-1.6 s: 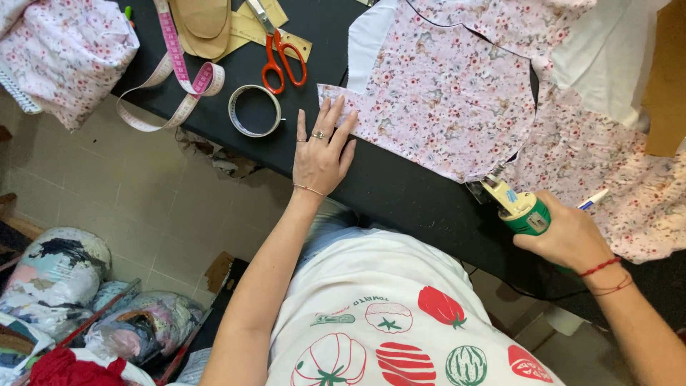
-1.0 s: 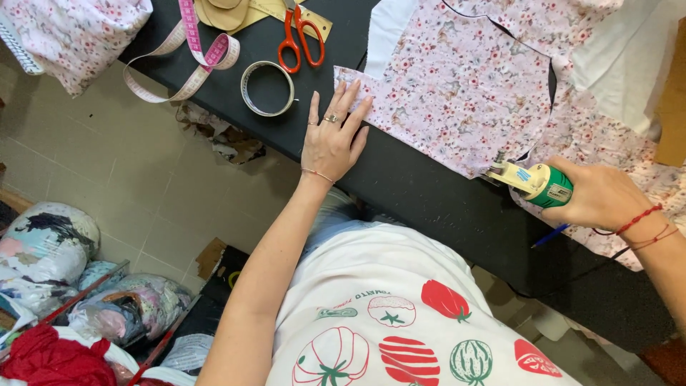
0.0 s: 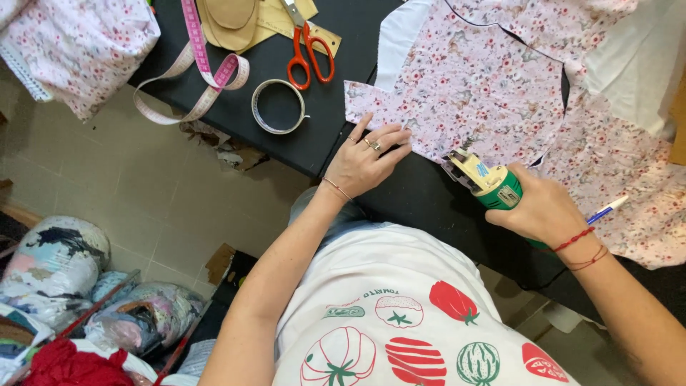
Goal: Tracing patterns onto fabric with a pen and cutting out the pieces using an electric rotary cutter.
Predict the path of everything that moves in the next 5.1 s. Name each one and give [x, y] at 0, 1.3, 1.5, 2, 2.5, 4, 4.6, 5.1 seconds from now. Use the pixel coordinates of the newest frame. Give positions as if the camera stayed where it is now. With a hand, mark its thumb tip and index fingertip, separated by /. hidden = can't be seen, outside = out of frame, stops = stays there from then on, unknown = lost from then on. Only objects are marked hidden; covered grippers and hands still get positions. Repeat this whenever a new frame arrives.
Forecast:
green electric rotary cutter: [495, 188] [465, 101] [465, 79] [412, 103] [409, 68] [527, 243] [585, 311] [603, 281]
rounded floral fabric piece: [482, 91] [482, 91] [482, 91] [482, 91] [482, 91] [482, 91] [486, 106] [463, 99]
small floral fabric offcut: hidden [400, 48] [401, 49] [381, 7] [376, 8] [239, 185] hidden hidden
left hand: [401, 150]/[408, 148] [403, 125]/[405, 124] [401, 121]/[402, 108] outside [326, 3]/outside [248, 182]/[244, 176] [460, 63]/[418, 17] [394, 71]/[380, 60]
right hand: [492, 215]/[506, 182] [443, 119]/[470, 104] [444, 100]/[473, 83] [382, 84]/[422, 105] [387, 25]/[421, 75] [507, 237]/[541, 231] [556, 298]/[593, 324] [581, 270]/[605, 297]

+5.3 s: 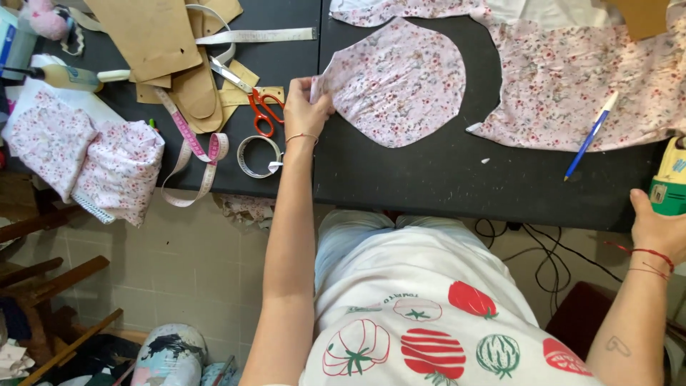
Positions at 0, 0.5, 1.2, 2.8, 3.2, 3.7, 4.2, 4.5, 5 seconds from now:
green electric rotary cutter: [671, 191] [508, 189] [455, 145] outside hidden hidden hidden hidden hidden
blue and white pen: [592, 135] [592, 135] [592, 135] [592, 135] [594, 134] [427, 155] [159, 188] [80, 163] [30, 154]
rounded floral fabric piece: [394, 83] [368, 108] [364, 105] [412, 130] [415, 128] [309, 151] [215, 193] [155, 144] [141, 137]
folded floral fabric pieces: [48, 139] [48, 139] [48, 139] [48, 139] [48, 139] [48, 139] [48, 139] [63, 140] [61, 138]
left hand: [326, 96]/[319, 85] [415, 154]/[404, 131] [410, 126]/[411, 123] [380, 144]/[366, 149] [380, 137]/[361, 130] [291, 166]/[281, 126] [111, 180]/[142, 150] [3, 159]/outside outside
right hand: [635, 190]/[677, 210] [488, 194]/[509, 184] [425, 144]/[464, 139] [671, 174]/outside [592, 141]/[602, 153] unknown

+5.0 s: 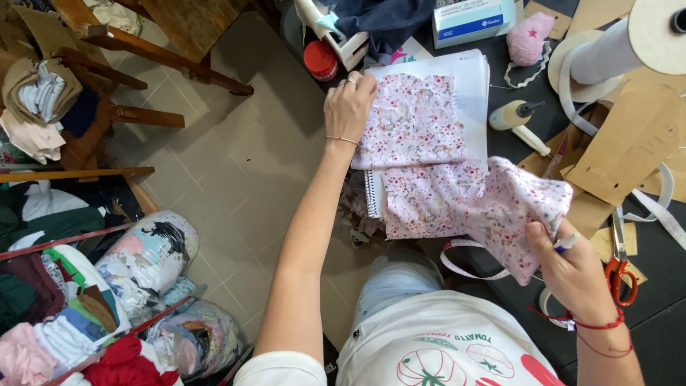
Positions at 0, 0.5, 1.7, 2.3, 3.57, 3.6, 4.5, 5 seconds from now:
blue and white pen: [564, 244] [510, 200] outside outside outside outside outside outside
rounded floral fabric piece: [519, 214] [522, 98] hidden hidden hidden hidden hidden hidden
folded floral fabric pieces: [413, 120] [410, 146] [407, 125] stops
left hand: [376, 91]/[368, 87] [399, 182]/[399, 182] [642, 289]/[668, 293] outside outside outside outside outside
right hand: [533, 228]/[524, 213] [507, 186]/[494, 169] outside outside outside outside outside unknown

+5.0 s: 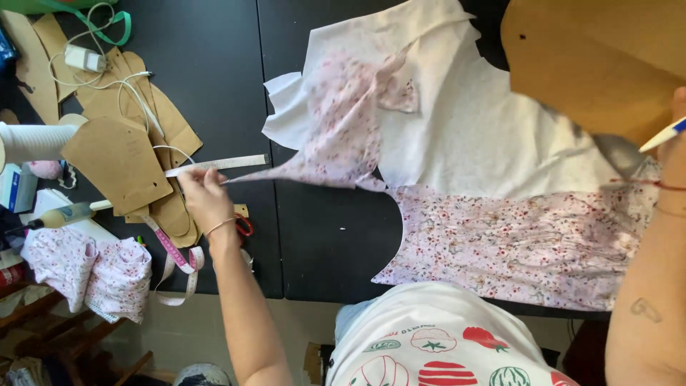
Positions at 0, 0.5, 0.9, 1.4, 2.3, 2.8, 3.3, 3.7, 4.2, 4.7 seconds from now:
green electric rotary cutter: hidden hidden hidden hidden [446, 293] [421, 269] [662, 296] outside outside outside
blue and white pen: [575, 166] [562, 164] [551, 162] [540, 165] [540, 165] [540, 165] [540, 165] [540, 165] [527, 162] [543, 184]
large floral fabric with white reverse: [482, 177] [476, 176] [486, 182] [496, 179] [496, 179] [496, 179] [496, 179] [495, 172] [474, 173] [474, 172]
long floral fabric scrap: [343, 123] [348, 128] [305, 125] [310, 228] [285, 244] [269, 254] [169, 154] stops
large brown paper pattern: [564, 96] [584, 83] [603, 70] stops
left hand: [212, 172]/[210, 173] [330, 122]/[305, 117] [267, 120]/[272, 103] [294, 257]/[292, 237] [236, 283]/[241, 252] [218, 283]/[218, 264] [256, 189]/[227, 170] [287, 130]/[256, 120] [269, 169]/[262, 175] [270, 130]/[283, 115]

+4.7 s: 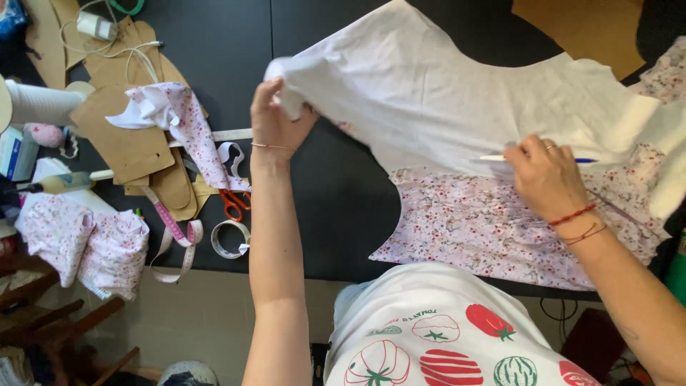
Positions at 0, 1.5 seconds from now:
blue and white pen: [538, 160] [678, 303]
large floral fabric with white reverse: [472, 150] [480, 163]
left hand: [279, 85]/[292, 72] [407, 244]/[409, 230]
right hand: [518, 161]/[509, 158] [684, 281]/outside

